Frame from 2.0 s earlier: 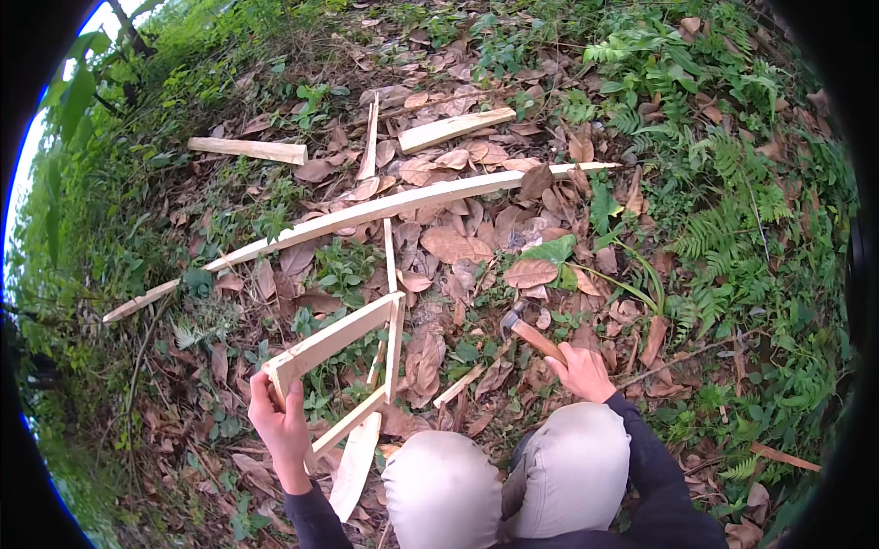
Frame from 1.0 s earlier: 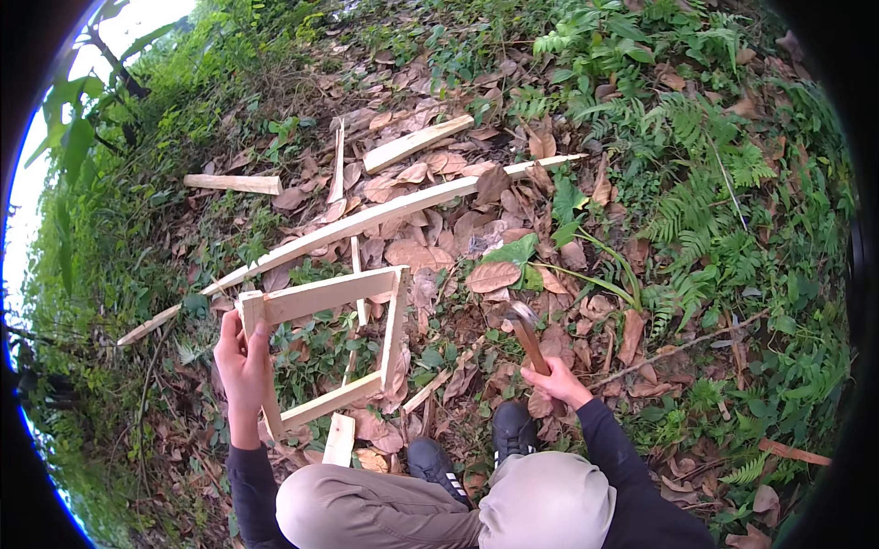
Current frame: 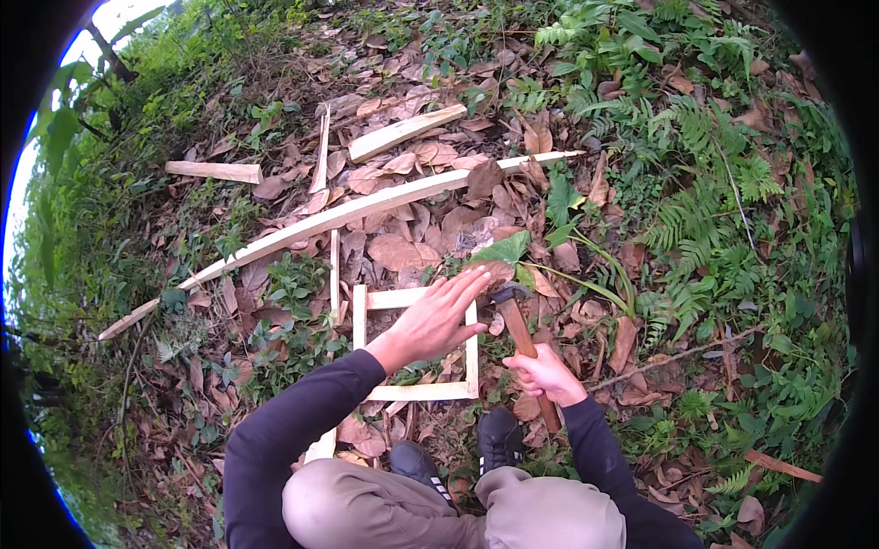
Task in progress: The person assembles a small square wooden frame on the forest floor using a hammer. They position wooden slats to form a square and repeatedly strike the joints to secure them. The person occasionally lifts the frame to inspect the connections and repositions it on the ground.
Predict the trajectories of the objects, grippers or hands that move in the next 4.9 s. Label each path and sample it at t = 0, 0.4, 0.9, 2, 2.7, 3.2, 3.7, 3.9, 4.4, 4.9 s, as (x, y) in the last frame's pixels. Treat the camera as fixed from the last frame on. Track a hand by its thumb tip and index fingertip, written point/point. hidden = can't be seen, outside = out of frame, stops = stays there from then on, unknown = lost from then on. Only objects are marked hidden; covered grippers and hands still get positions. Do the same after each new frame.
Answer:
square wooden frame: (416, 343) (416, 343) (416, 343) (416, 343) (416, 343) (420, 330) (429, 334) stops
claw hammer with wooden handle: (525, 346) (500, 305) (481, 291) (517, 313) (475, 297) (419, 287) (416, 287) (413, 272) stops
left hand: (480, 325)/(482, 274) (437, 249)/(421, 213) (438, 251)/(423, 220) (464, 235)/(462, 230) (353, 330)/(358, 339) (372, 308)/(358, 318) (383, 317)/(366, 320) (384, 314)/(368, 317) (352, 303)/(357, 306) (357, 286)/(352, 281)
right hand: (509, 361)/(524, 364) (481, 321)/(495, 325) (464, 300)/(474, 305) (497, 315)/(503, 334) (472, 316)/(483, 303) (419, 299)/(427, 283) (416, 300)/(418, 282) (417, 292)/(419, 271) stops

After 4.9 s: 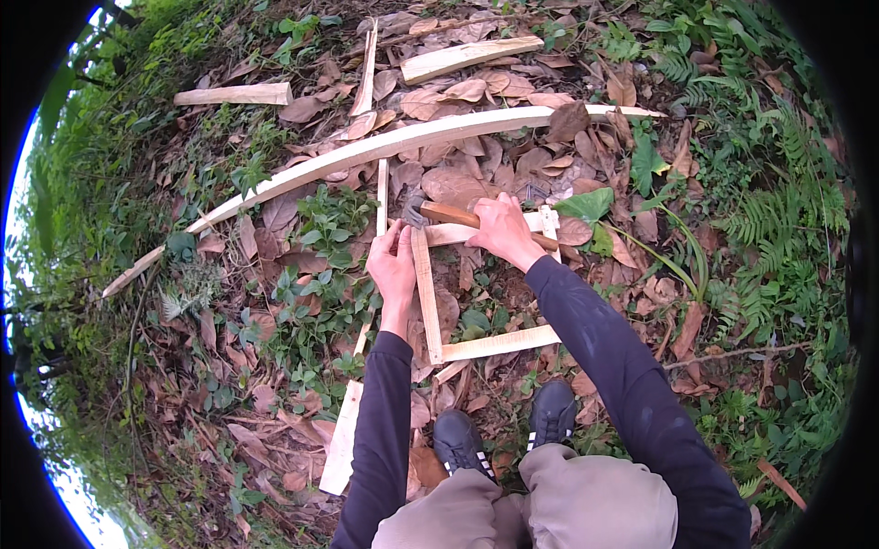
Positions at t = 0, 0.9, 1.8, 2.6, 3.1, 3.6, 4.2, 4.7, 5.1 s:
claw hammer with wooden handle: (472, 220) (473, 221) (483, 226) (556, 314) (564, 310) (566, 314) (548, 305) (516, 316) (517, 315)
left hand: (406, 228)/(399, 221) (411, 233)/(403, 231) (387, 212)/(385, 207) (520, 187)/(527, 181) (522, 173)/(521, 169) (500, 177)/(503, 165) (402, 230)/(395, 222) (410, 233)/(405, 229) (411, 234)/(404, 231)
right hand: (470, 242)/(481, 220) (469, 243)/(481, 221) (480, 241)/(494, 223) (548, 332)/(554, 331) (553, 329)/(557, 333) (548, 324)/(552, 332) (526, 321)/(534, 331) (502, 331)/(512, 337) (503, 331)/(513, 335)

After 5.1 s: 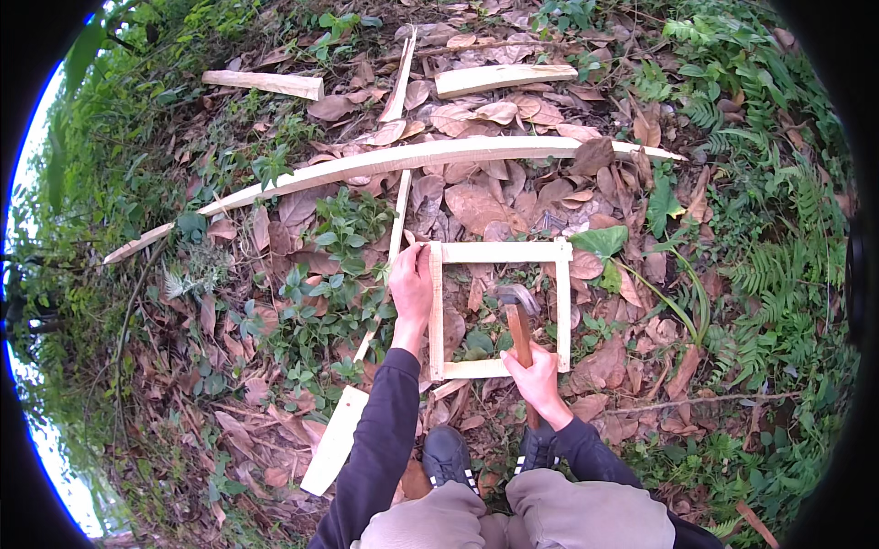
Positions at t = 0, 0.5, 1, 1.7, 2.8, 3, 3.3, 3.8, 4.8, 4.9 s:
claw hammer with wooden handle: (521, 340) (518, 344) (518, 342) (519, 342) (480, 260) (480, 258) (474, 261) (482, 255) (482, 260) (486, 261)
right hand: (506, 354)/(514, 359) (504, 355)/(513, 360) (505, 355)/(512, 361) (506, 353)/(513, 359) (483, 278)/(497, 270) (481, 276)/(497, 269) (479, 277)/(493, 269) (480, 271)/(496, 262) (488, 275)/(499, 269) (488, 276)/(499, 270)

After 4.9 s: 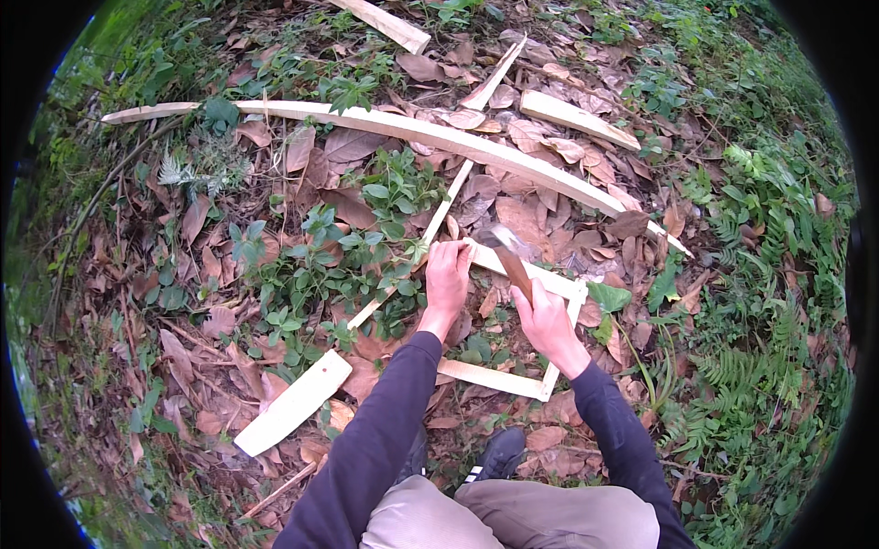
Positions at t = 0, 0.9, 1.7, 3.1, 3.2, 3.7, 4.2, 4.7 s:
claw hammer with wooden handle: (519, 276) (509, 271) (510, 270) (510, 274) (520, 272) (507, 271) (540, 266) (525, 272)

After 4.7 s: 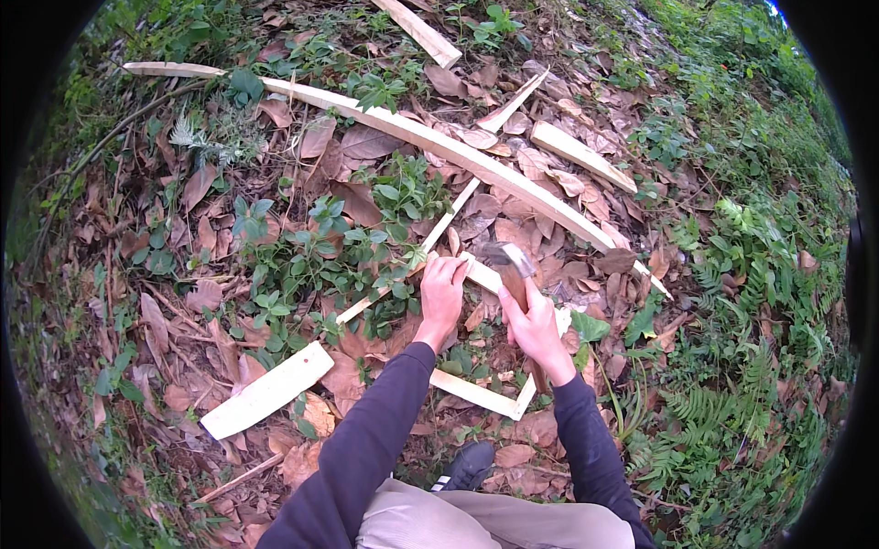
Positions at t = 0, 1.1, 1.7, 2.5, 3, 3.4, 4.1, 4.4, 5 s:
claw hammer with wooden handle: (518, 291) (505, 284) (502, 287) (522, 309) (513, 284) (523, 284) (508, 287) stops
left hand: (465, 267)/(462, 262) (467, 266)/(464, 263) (469, 266)/(465, 265) (467, 287)/(464, 262) stops
right hand: (504, 293)/(511, 291) (500, 284)/(514, 282) (499, 290)/(514, 284) (514, 312)/(515, 319) (505, 293)/(514, 292) (509, 293)/(521, 293) (506, 292)/(516, 289) (506, 291)/(515, 286) (510, 289)/(523, 285)

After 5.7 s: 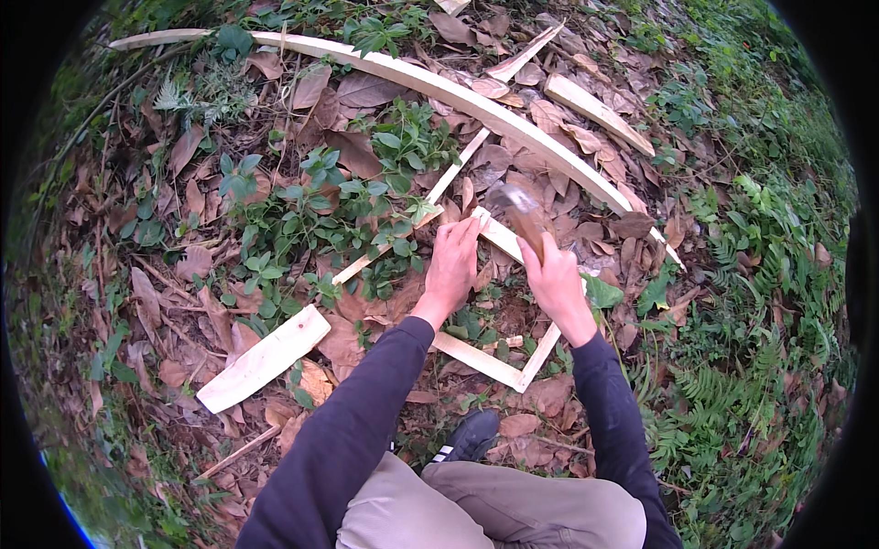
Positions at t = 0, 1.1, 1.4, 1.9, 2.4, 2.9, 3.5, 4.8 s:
claw hammer with wooden handle: (532, 235) (552, 236) (547, 223) (523, 249) (550, 232) (527, 241) (532, 244) (545, 245)

